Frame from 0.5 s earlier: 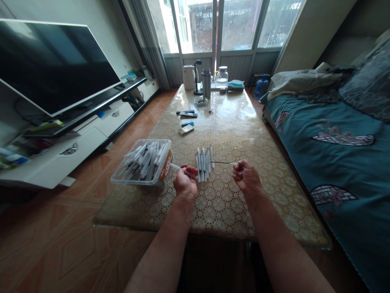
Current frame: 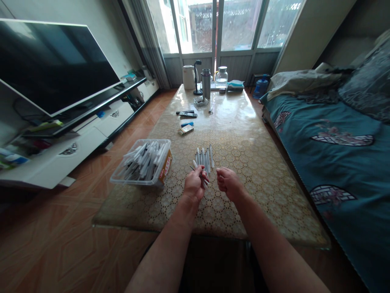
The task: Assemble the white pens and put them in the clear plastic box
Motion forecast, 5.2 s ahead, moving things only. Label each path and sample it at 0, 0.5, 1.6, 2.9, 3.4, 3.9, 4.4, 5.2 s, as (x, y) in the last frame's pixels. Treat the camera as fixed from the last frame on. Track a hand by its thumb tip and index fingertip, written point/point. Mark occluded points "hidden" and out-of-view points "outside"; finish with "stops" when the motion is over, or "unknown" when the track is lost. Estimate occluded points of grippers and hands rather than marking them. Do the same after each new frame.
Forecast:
white pen: (200, 173) (210, 178) (153, 145) hidden hidden hidden hidden hidden
white pen: (212, 157) (212, 157) (212, 157) (211, 156) (220, 163) (209, 171) (200, 167) (202, 168)
left hand: (202, 167)/(203, 168) (215, 174)/(216, 170) (160, 151)/(160, 149) (157, 148)/(159, 148) (212, 172)/(213, 171) (211, 165)/(214, 169) (203, 163)/(204, 168) (204, 163)/(205, 168)
right hand: (215, 171)/(220, 174) (230, 162)/(219, 168) (223, 168)/(222, 166) (214, 175)/(210, 166) (221, 171)/(221, 167) (214, 179)/(211, 177) (205, 174)/(207, 181) (204, 174)/(206, 180)

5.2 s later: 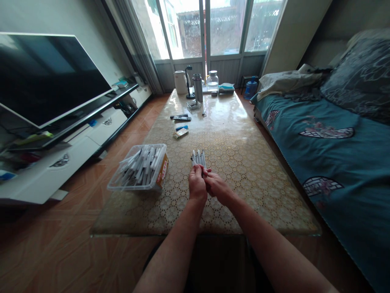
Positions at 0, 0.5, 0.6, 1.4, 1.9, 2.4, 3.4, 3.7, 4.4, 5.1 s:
white pen: (198, 168) (196, 167) (201, 171) (194, 166) (193, 167) (193, 167) (193, 168) (192, 167) (192, 167) (188, 165)
left hand: (199, 164)/(201, 169) (197, 162)/(199, 167) (200, 163)/(201, 167) (199, 164)/(200, 166) (197, 164)/(198, 166) (198, 164)/(198, 167) (198, 165)/(198, 168) (199, 165)/(197, 168) (198, 164)/(197, 168) (192, 163)/(189, 161)
right hand: (200, 174)/(203, 180) (201, 176)/(199, 178) (207, 172)/(207, 175) (209, 166)/(210, 172) (206, 167)/(209, 168) (208, 167)/(208, 172) (206, 169)/(209, 177) (208, 167)/(208, 177) (207, 167)/(206, 175) (203, 174)/(205, 176)

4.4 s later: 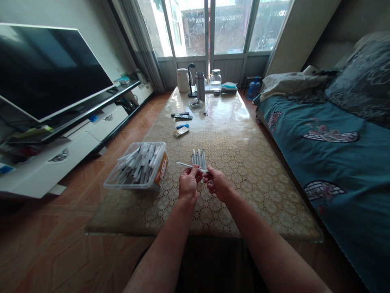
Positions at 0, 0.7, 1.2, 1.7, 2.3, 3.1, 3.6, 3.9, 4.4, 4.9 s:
white pen: (191, 167) (187, 164) (173, 170) (197, 176) (200, 178) (185, 175) (157, 161) (137, 153) hidden hidden
white pen: (204, 160) (204, 160) (204, 160) (204, 160) (204, 160) (204, 160) (204, 160) (203, 162) (209, 166) (203, 166)
left hand: (198, 164)/(197, 168) (192, 163)/(189, 161) (177, 169)/(174, 166) (199, 169)/(202, 169) (199, 171)/(202, 167) (193, 176)/(191, 173) (161, 166)/(162, 162) (139, 159)/(138, 152) (147, 163)/(147, 159) (168, 161)/(170, 159)
right hand: (207, 168)/(206, 175) (203, 174)/(205, 177) (225, 181)/(229, 184) (211, 174)/(210, 174) (204, 167)/(198, 170) (213, 173)/(209, 171) (209, 174)/(207, 169) (208, 175)/(208, 174) (214, 175)/(214, 172) (213, 182)/(208, 175)

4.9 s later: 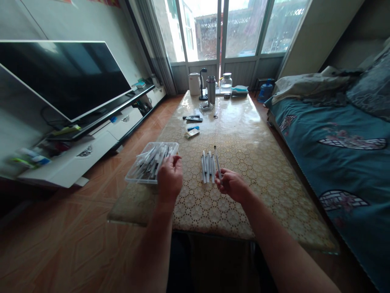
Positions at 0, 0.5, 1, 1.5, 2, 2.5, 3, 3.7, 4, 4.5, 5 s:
white pen: (218, 164) (209, 166) (209, 165) (207, 166) (210, 173) (209, 167) (207, 168) (206, 169) stops
left hand: (181, 160)/(183, 159) (211, 169)/(216, 172) (209, 167)/(213, 173) (206, 163)/(209, 166) (214, 172)/(215, 171) (211, 166)/(212, 168) (207, 167)/(209, 169) (206, 168)/(207, 170) stops
right hand: (223, 182)/(218, 176) (213, 179)/(214, 185) (209, 175)/(209, 179) (217, 175)/(215, 176) (223, 166)/(227, 178) (223, 165)/(226, 177) (218, 169)/(221, 176) (219, 168)/(218, 175) (216, 170)/(218, 174) (214, 172)/(216, 175) (216, 169)/(217, 176)

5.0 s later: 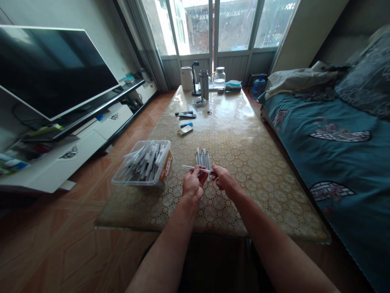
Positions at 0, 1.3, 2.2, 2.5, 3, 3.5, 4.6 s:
white pen: (196, 168) (181, 169) (209, 177) (203, 175) (194, 178) (155, 161) hidden
white pen: (208, 160) (208, 160) (208, 160) (208, 160) (208, 160) (212, 170) (218, 167)
left hand: (197, 167)/(199, 167) (184, 168)/(183, 165) (212, 173)/(216, 171) (205, 170)/(207, 167) (196, 173)/(197, 173) (166, 168)/(163, 165) (152, 142)/(153, 140)
right hand: (211, 167)/(212, 174) (227, 182)/(231, 186) (214, 163)/(213, 165) (211, 166)/(206, 164) (213, 177)/(207, 169) (221, 177)/(218, 171) (221, 168)/(218, 171)

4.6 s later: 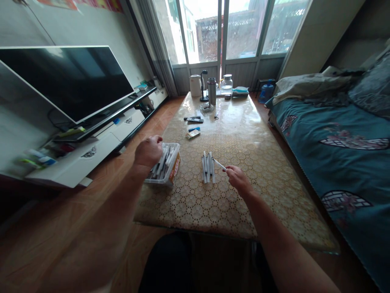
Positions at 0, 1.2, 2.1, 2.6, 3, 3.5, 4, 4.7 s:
white pen: (221, 165) (209, 162) (215, 176) (211, 166) stops
left hand: (164, 144)/(165, 142) (210, 168)/(213, 173) (217, 177)/(219, 174) (215, 169)/(216, 169) (211, 168)/(213, 168) (209, 168)/(211, 169) stops
right hand: (226, 170)/(223, 173) (210, 173)/(207, 176) (226, 167)/(228, 176) (226, 164)/(229, 176) (223, 167)/(224, 177) (222, 168)/(222, 175) (222, 168)/(222, 176) (221, 169)/(222, 171)

